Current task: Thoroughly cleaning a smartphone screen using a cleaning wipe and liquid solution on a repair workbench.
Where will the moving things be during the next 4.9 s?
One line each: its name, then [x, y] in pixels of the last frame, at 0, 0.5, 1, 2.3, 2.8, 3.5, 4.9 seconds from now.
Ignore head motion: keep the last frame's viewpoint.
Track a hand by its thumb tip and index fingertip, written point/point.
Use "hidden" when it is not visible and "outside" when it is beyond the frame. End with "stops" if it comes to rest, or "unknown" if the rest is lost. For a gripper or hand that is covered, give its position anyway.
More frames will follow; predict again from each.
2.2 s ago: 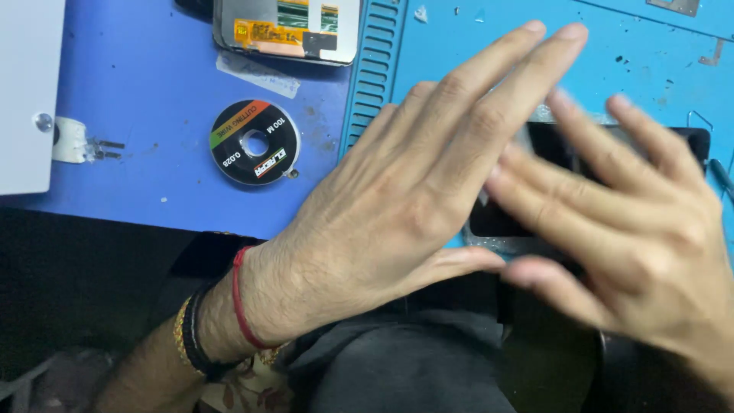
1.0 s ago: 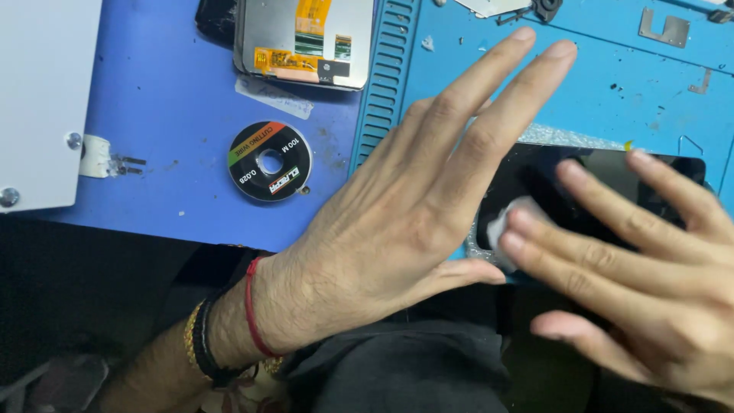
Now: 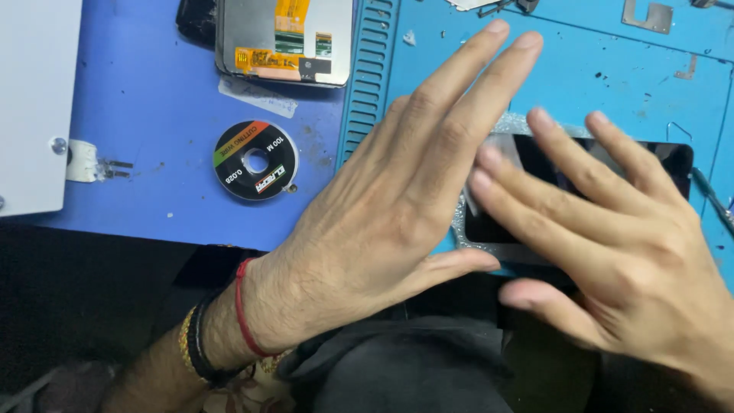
small white cleaning wipe: [491, 168] [503, 190] [581, 166] [595, 231] [635, 230] [673, 224] [660, 201]
black smartphone screen: [577, 193] [580, 191] [595, 192] [601, 191] [599, 194] [595, 192] [602, 188]
left hand: [508, 281]/[518, 67] [497, 290]/[522, 77] [502, 272]/[525, 83] [510, 245]/[544, 137] [502, 249]/[535, 129] [502, 252]/[533, 130] [505, 271]/[545, 118]
right hand: [504, 293]/[478, 179] [529, 317]/[497, 196] [574, 285]/[569, 170] [613, 356]/[588, 242] [651, 351]/[629, 237] [671, 325]/[666, 228] [659, 313]/[641, 206]

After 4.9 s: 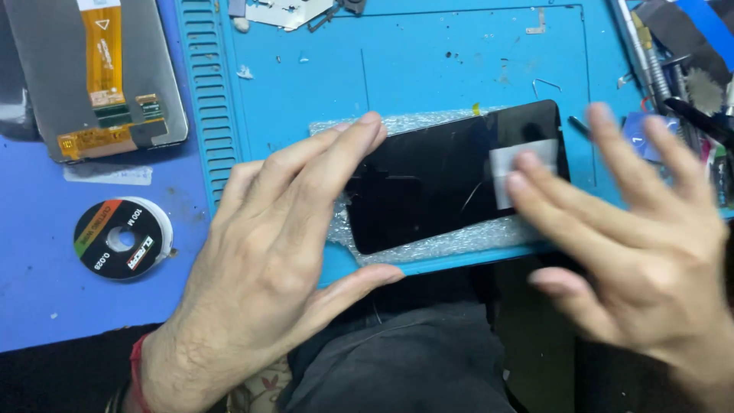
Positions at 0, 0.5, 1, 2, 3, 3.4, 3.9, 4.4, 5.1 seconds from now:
small white cleaning wipe: [523, 172] [480, 151] [465, 135] [516, 166] [521, 127] [485, 167] [436, 193] [416, 176] [373, 210]
black smartphone screen: [456, 177] [457, 175] [451, 174] [452, 172] [458, 168] [457, 168] [455, 167] [448, 173] [438, 179]
left hand: [405, 275]/[367, 129] [405, 264]/[361, 128] [405, 251]/[346, 113] [407, 251]/[343, 117] [406, 258]/[340, 110] [406, 250]/[342, 111] [405, 247]/[342, 112] [405, 253]/[340, 112] [408, 258]/[334, 112]
right hand: [543, 284]/[513, 179] [503, 261]/[474, 164] [479, 240]/[453, 146] [542, 239]/[508, 170] [540, 217]/[516, 135] [524, 247]/[485, 178] [476, 294]/[434, 206] [454, 279]/[416, 190] [413, 322]/[368, 228]

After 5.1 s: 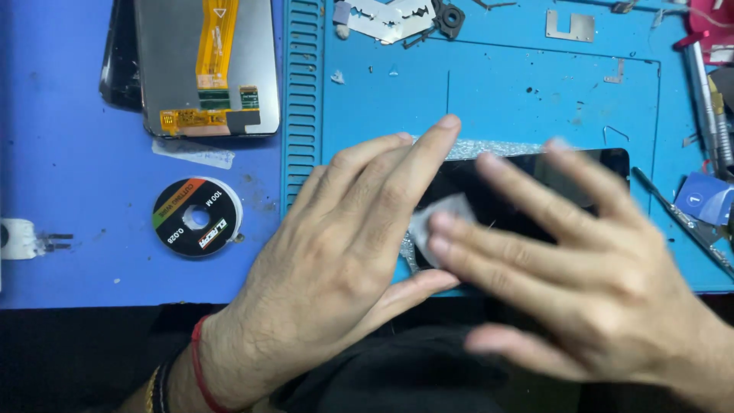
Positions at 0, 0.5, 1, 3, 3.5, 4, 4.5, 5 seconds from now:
small white cleaning wipe: [443, 228] [447, 163] [432, 244] hidden [486, 253] [488, 254] [495, 250] [447, 256]
black smartphone screen: [522, 210] [517, 217] [518, 219] [513, 218] [504, 229] stops
left hand: [466, 279]/[441, 134] [465, 287]/[439, 128] [466, 276]/[443, 131] [453, 338]/[414, 169] [466, 328]/[442, 165] [466, 314]/[432, 164] [462, 311]/[431, 159] [460, 312]/[433, 159]
right hand: [468, 343]/[437, 245] [456, 280]/[435, 172] [469, 397]/[426, 262] unknown

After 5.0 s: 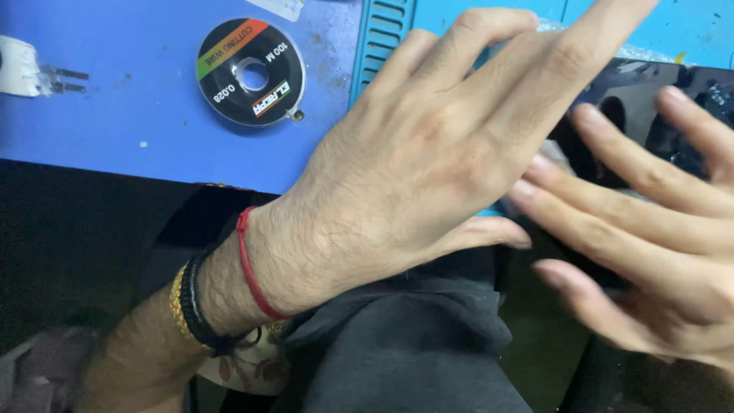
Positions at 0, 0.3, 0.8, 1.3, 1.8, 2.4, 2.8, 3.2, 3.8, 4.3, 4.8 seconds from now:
small white cleaning wipe: [544, 170] [556, 168] [580, 141] outside [618, 158] [720, 173] outside [677, 160] [699, 153] [733, 117] [707, 107]
black smartphone screen: [640, 126] [640, 123] [643, 125] [675, 125] [706, 114] [704, 124] [693, 124] [707, 115] [713, 113] [712, 115] [695, 124]
left hand: [525, 245]/outside [525, 244]/outside [516, 255]/[635, 13] [515, 264]/[638, 2] [572, 242]/outside [571, 211]/outside [572, 208]/outside [593, 196]/outside [599, 193]/[626, 0] [593, 196]/outside [572, 202]/outside
right hand: [550, 257]/[524, 179] [563, 265]/[540, 176] [597, 277]/[578, 149] [714, 210]/[716, 106] [618, 271]/[615, 159] [677, 277]/[691, 179] [713, 259]/[703, 161] [721, 277]/[682, 162] outside/[699, 148] outside/[718, 131] [732, 264]/[686, 131]

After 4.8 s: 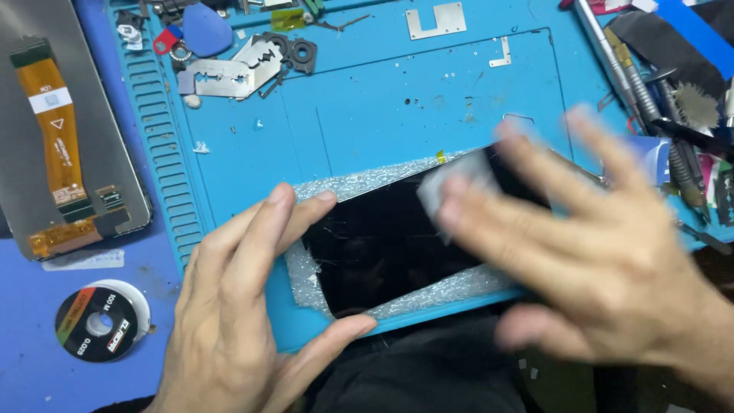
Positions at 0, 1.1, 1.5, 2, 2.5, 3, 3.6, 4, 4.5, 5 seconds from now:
small white cleaning wipe: [455, 193] [442, 177] [478, 239] [423, 225] [383, 175] [418, 156] [339, 240] [360, 201] [340, 211] [391, 183]
black smartphone screen: [429, 228] [424, 228] [426, 228] [418, 232] [406, 238] [405, 235] [388, 244] [393, 244] [386, 245] [387, 247]
left hand: [373, 314]/[281, 195] [376, 316]/[285, 196] [376, 317]/[282, 196] [378, 313]/[283, 194] [376, 313]/[277, 199] [379, 313]/[288, 198] [383, 316]/[264, 191] [388, 314]/[265, 190] [393, 324]/[253, 194] [394, 322]/[255, 192]
right hand: [511, 339]/[455, 212] [487, 309]/[443, 182] [530, 352]/[483, 227] [489, 351]/[429, 222] [431, 346]/[387, 205] [453, 327]/[408, 194] [404, 376]/[349, 249] [409, 335]/[357, 220] [396, 350]/[347, 217] [421, 314]/[381, 192]

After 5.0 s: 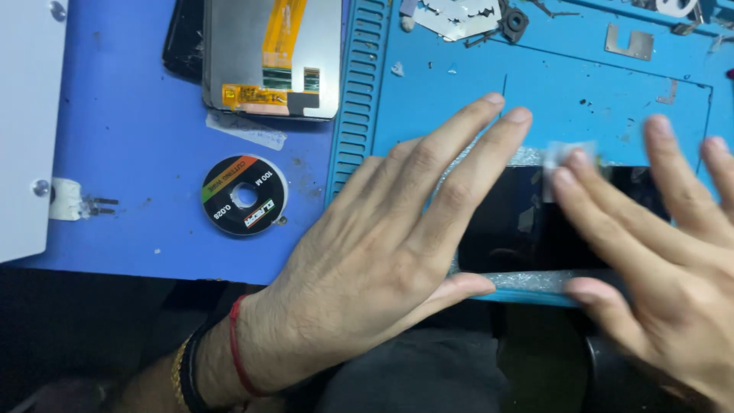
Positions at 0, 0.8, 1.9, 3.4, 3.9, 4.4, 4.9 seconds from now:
small white cleaning wipe: [569, 169] [475, 226] [508, 203] hidden hidden [496, 214] [482, 212]
black smartphone screen: [571, 219] [565, 220] [543, 214] [543, 210] [543, 219] [548, 229] [560, 224]
left hand: [497, 298]/[509, 126] [493, 300]/[505, 125] [514, 308]/[480, 111] [510, 300]/[479, 108] [505, 300]/[481, 113] [509, 304]/[484, 114] [501, 306]/[489, 119]
right hand: [556, 292]/[543, 176] [508, 344]/[479, 224] [517, 231]/[497, 203] [484, 190]/[464, 185] [479, 200]/[462, 206] [507, 228]/[480, 210] [508, 303]/[479, 220]

